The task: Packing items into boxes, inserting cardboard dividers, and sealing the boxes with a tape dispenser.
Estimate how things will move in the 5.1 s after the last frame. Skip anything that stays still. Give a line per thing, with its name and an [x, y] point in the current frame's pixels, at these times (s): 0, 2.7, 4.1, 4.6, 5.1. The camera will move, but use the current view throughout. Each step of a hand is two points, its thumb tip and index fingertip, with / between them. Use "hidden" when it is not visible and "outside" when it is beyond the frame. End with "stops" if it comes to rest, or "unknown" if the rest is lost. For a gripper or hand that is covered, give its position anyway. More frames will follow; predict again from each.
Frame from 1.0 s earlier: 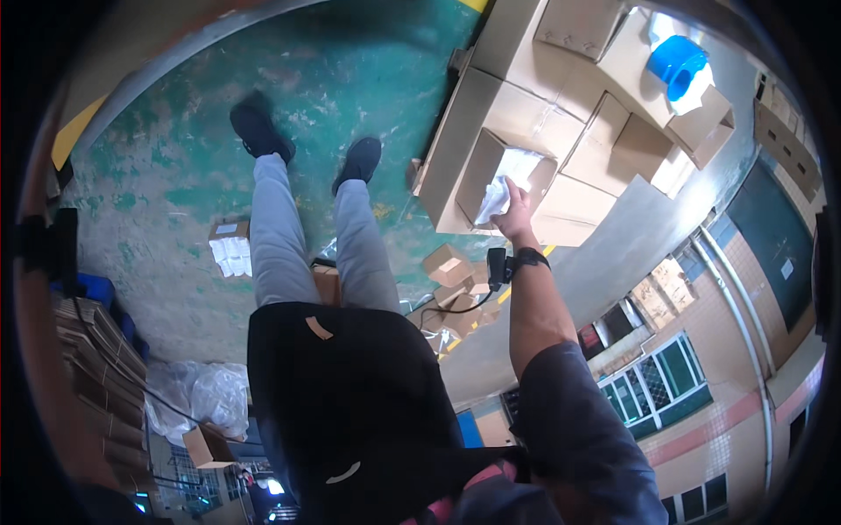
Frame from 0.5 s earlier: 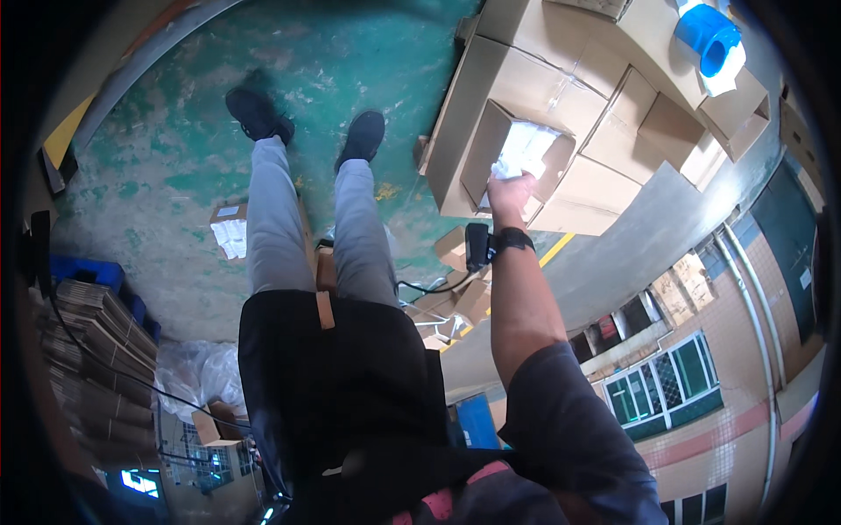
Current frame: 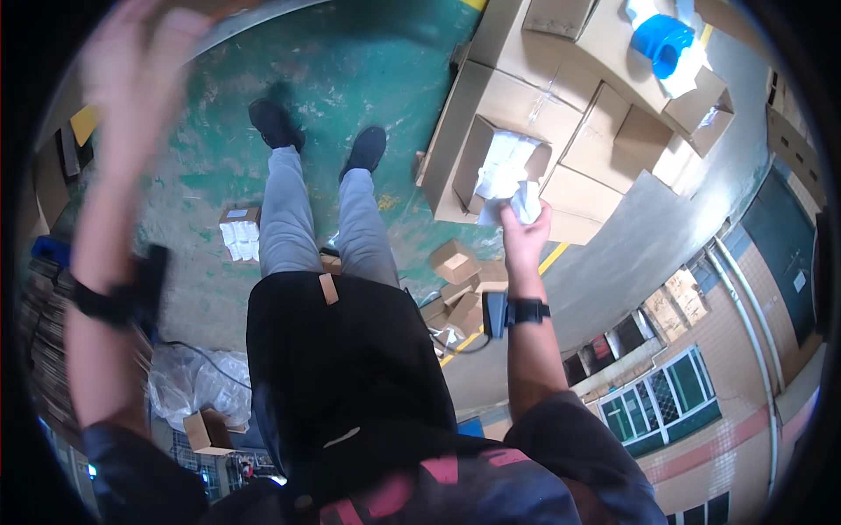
white strip of labels: [683, 72] [683, 72] [661, 57] [213, 63] hidden
right hand: [506, 204]/[526, 199] [615, 114]/[608, 116] [700, 113]/[688, 99] [379, 350]/outside unknown

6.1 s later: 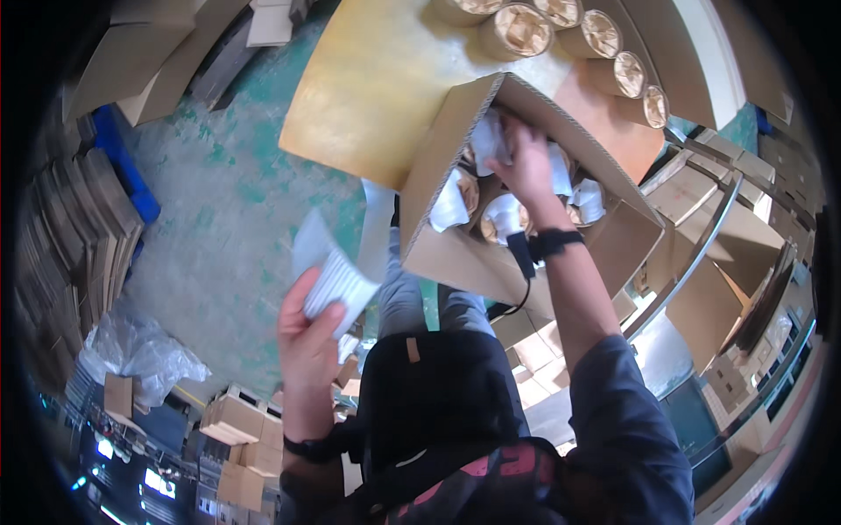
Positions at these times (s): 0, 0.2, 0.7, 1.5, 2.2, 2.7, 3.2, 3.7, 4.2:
white strip of labels: [336, 269] [374, 268] [383, 283] [385, 284] [388, 282] [399, 276] [396, 275] [411, 280] [403, 275]
narrow white label: hidden hidden hidden hidden hidden hidden hidden [451, 298] [555, 190]
narrow white label: hidden hidden hidden [396, 318] hidden hidden hidden hidden [448, 206]
left hand: [336, 311]/[318, 273] [374, 309]/[355, 263] [340, 302]/[393, 296] [329, 292]/[391, 288] [378, 320]/[363, 275] [354, 285]/[407, 286] [397, 303]/[380, 255] [402, 289]/[430, 278] [373, 275]/[397, 257]
right hand: [489, 163]/[503, 129] [433, 284]/[433, 219] [436, 317]/[425, 304] [444, 306]/[437, 302] [435, 282]/[433, 240] [458, 318]/[447, 313] [514, 224]/[518, 202] [481, 300]/[471, 281] [565, 186]/[565, 178]

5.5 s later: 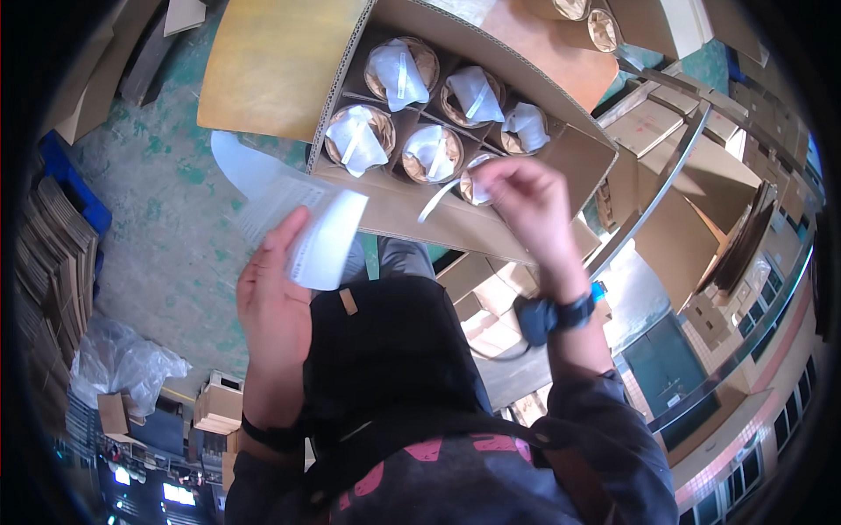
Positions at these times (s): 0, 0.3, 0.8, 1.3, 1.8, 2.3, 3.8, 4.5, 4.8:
white strip of labels: [309, 223] [303, 226] [331, 218] [310, 230] [310, 242] [258, 232] [253, 67] stops
narrow white label: [439, 198] [535, 132] hidden hidden hidden hidden hidden hidden hidden
narrow white label: hidden hidden hidden [352, 262] [411, 244] [485, 168] hidden hidden hidden
left hand: [268, 239]/[301, 216] [263, 237]/[289, 213] [350, 262]/[327, 210] [296, 266]/[336, 244] [241, 265]/[293, 235] [192, 256]/[233, 219] [235, 136]/[235, 143] [303, 311]/[298, 318] [341, 335]/[327, 330]
right hand: [483, 191]/[480, 183] [544, 135]/[549, 121] [475, 158]/[478, 137] [396, 244]/[374, 238] [449, 225]/[443, 219] [489, 180]/[497, 157] [479, 343]/[478, 342] [584, 302]/[575, 310] [580, 310]/[578, 311]

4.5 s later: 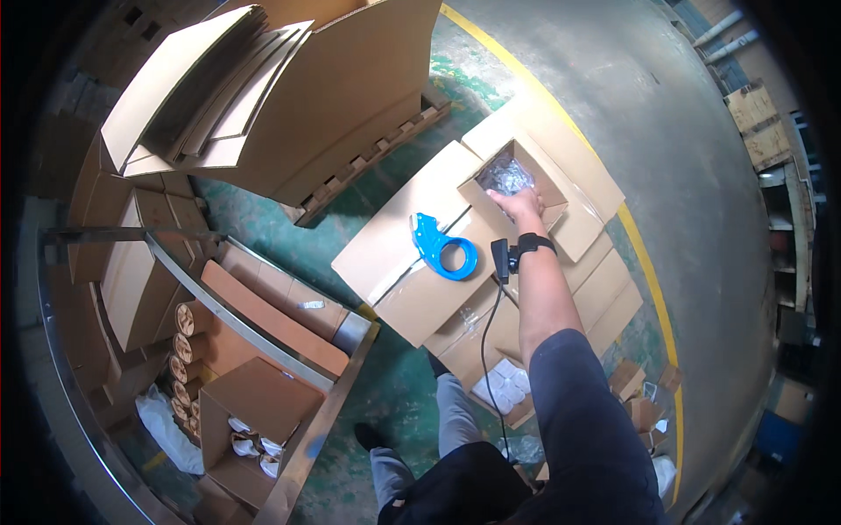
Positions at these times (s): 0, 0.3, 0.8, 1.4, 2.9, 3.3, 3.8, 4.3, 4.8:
bunch of bagged metal rings: [513, 186] [528, 193] [559, 225] [298, 518] [272, 498] [276, 509] stops
bagged metal ring: hidden hidden hidden hidden [255, 411] [285, 420] stops
bagged metal ring: hidden hidden hidden hidden [243, 481] [243, 481] [257, 471] [252, 457] hidden
left hand: outside outside [384, 481]/[380, 474] [282, 511]/[282, 496] [268, 498]/[270, 487] [271, 507]/[273, 497] [276, 508]/[278, 500] stops
right hand: [508, 190]/[538, 190] [525, 194]/[533, 192] [553, 212]/[553, 206] [290, 508]/[272, 493] [261, 419]/[264, 406] [287, 421]/[289, 416] [299, 452]/[294, 441] [286, 439]/[288, 430] [269, 450]/[284, 439]

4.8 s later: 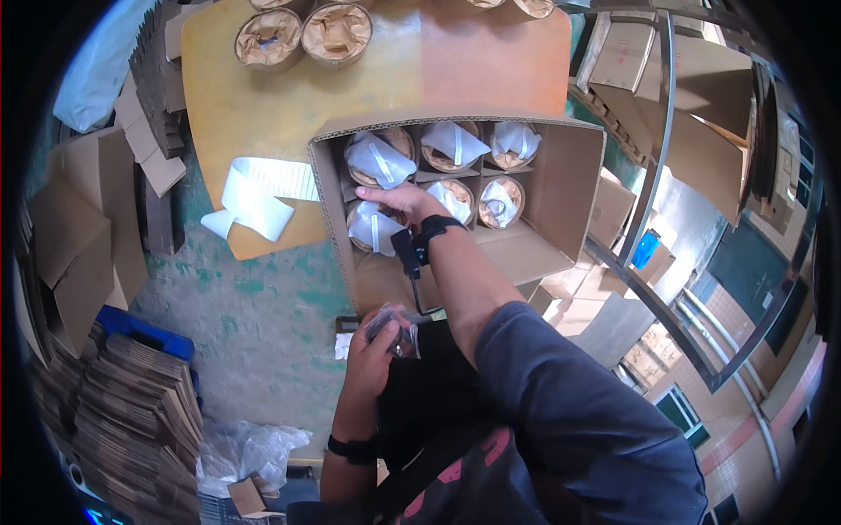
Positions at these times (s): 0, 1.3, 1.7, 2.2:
narrow white label: [374, 232] [414, 253] hidden hidden
left hand: [397, 320]/[403, 305] [393, 312]/[394, 299] [399, 310]/[399, 299] [376, 309]/[375, 301]
right hand: [364, 190]/[376, 187] [415, 251]/[423, 239] [372, 231]/[381, 222] [426, 215]/[427, 215]

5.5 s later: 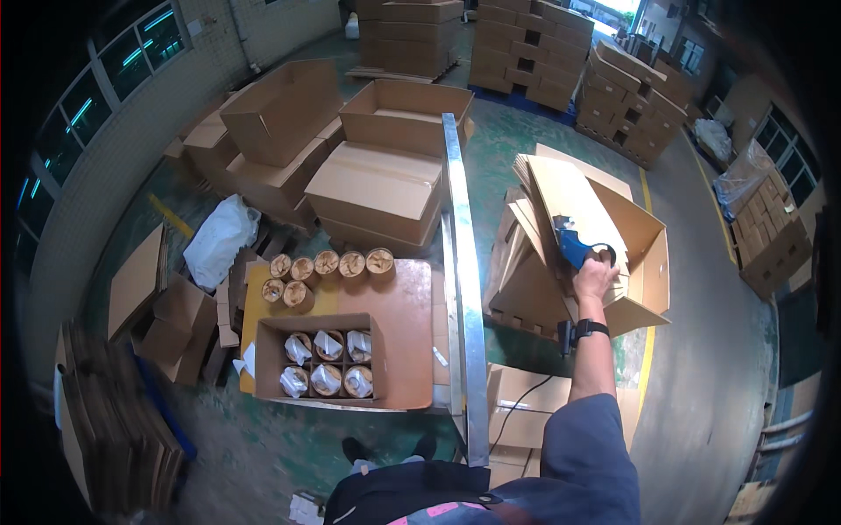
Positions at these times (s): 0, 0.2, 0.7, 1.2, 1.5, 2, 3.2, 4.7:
blue tape dispenser: [581, 249] [640, 228] [374, 206] [396, 341] [363, 342] [346, 342] [372, 351] [331, 360]
flat cardboard sheet: [576, 210] [581, 202] [322, 322] [323, 355] hidden hidden [306, 355] hidden
left hand: outside/[313, 514] [318, 520]/outside [234, 364]/[252, 363] [291, 356]/[276, 347] [315, 369]/[300, 354] [295, 356]/[287, 336] [282, 352]/[277, 358] [314, 360]/[314, 348]
right hand: [590, 269]/[592, 259] [614, 235]/[631, 228] [392, 242]/[401, 239] [391, 363]/[398, 362] [362, 361]/[376, 351] [356, 364]/[355, 346] [365, 371]/[374, 371] [341, 364]/[362, 371]

